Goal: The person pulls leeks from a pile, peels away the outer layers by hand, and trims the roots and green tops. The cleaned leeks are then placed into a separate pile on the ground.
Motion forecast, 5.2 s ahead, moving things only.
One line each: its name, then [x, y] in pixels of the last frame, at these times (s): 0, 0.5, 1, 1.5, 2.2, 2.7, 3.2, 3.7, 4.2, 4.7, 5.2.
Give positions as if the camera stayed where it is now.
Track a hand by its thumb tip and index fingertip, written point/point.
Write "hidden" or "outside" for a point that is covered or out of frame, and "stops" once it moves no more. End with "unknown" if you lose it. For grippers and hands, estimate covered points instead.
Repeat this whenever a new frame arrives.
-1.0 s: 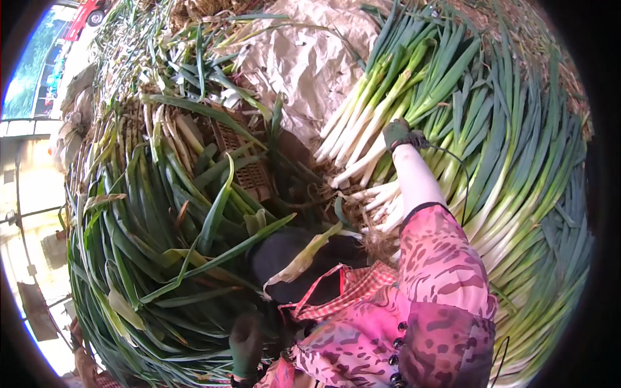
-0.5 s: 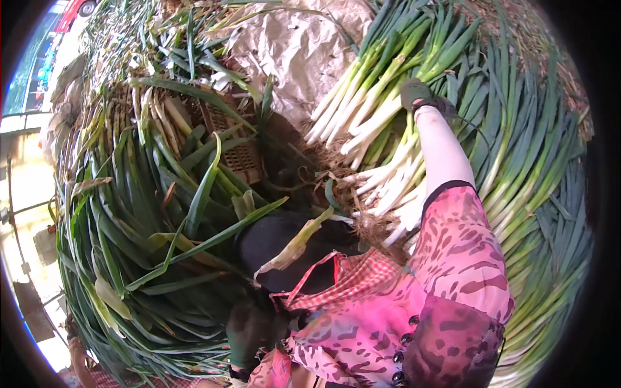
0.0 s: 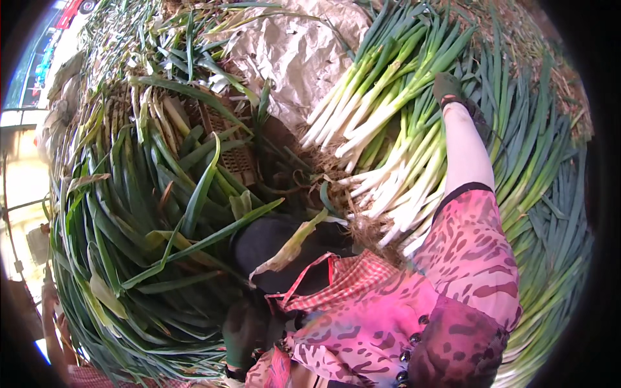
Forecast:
long white and green leek: hidden hidden [103, 359] [97, 294] [201, 374] [254, 328] [241, 326] [185, 369] [200, 378] [212, 371] [224, 370]
long white and green leek: hidden hidden hidden [87, 341] [87, 341] [78, 270] [94, 315] [178, 381] [191, 385] [202, 375] [214, 372]
left hand: [251, 316]/[248, 306] [265, 326]/[261, 316] [187, 378]/[175, 369] [107, 298]/[105, 294] [234, 380]/[226, 367] [87, 267]/[79, 260] [112, 319]/[113, 314] [232, 365]/[225, 356] [229, 372]/[224, 351] [239, 372]/[236, 354] [243, 378]/[238, 363]
right hand: [437, 83]/[437, 82] [335, 233]/[326, 216] [227, 301]/[207, 283] [284, 307]/[276, 299] [168, 323]/[160, 313] [252, 308]/[243, 300] [234, 299]/[227, 291] [161, 346]/[157, 341] [104, 295]/[79, 226] [179, 251]/[170, 243] [360, 47]/[335, 45]

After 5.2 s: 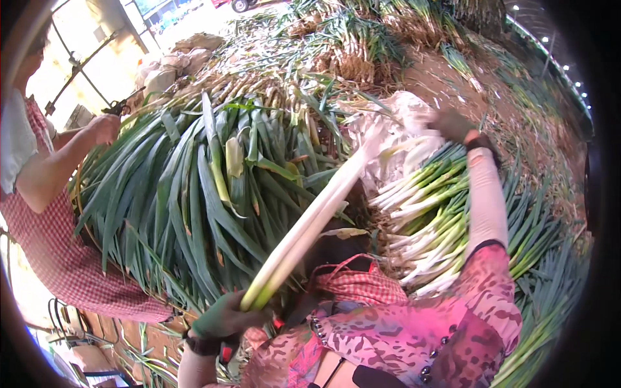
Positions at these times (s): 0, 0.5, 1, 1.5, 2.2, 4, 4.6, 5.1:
long white and green leek: [278, 277] [252, 275] [281, 258] [460, 150] [465, 181] hidden hidden hidden
long white and green leek: [264, 275] [240, 275] [275, 256] [458, 141] [461, 176] hidden hidden hidden
left hand: [262, 318]/[264, 303] [259, 302]/[258, 297] [286, 293]/[286, 289] [246, 238]/[247, 217] [311, 274]/[313, 270] [297, 290]/[301, 284] [253, 208]/[259, 200] [300, 245]/[305, 237]
right hand: [439, 133]/[430, 130] [402, 240]/[403, 237] [285, 229]/[259, 218] [458, 150]/[460, 134] [440, 185]/[441, 187] [375, 268]/[376, 267] [436, 305]/[438, 305] [514, 322]/[527, 312]

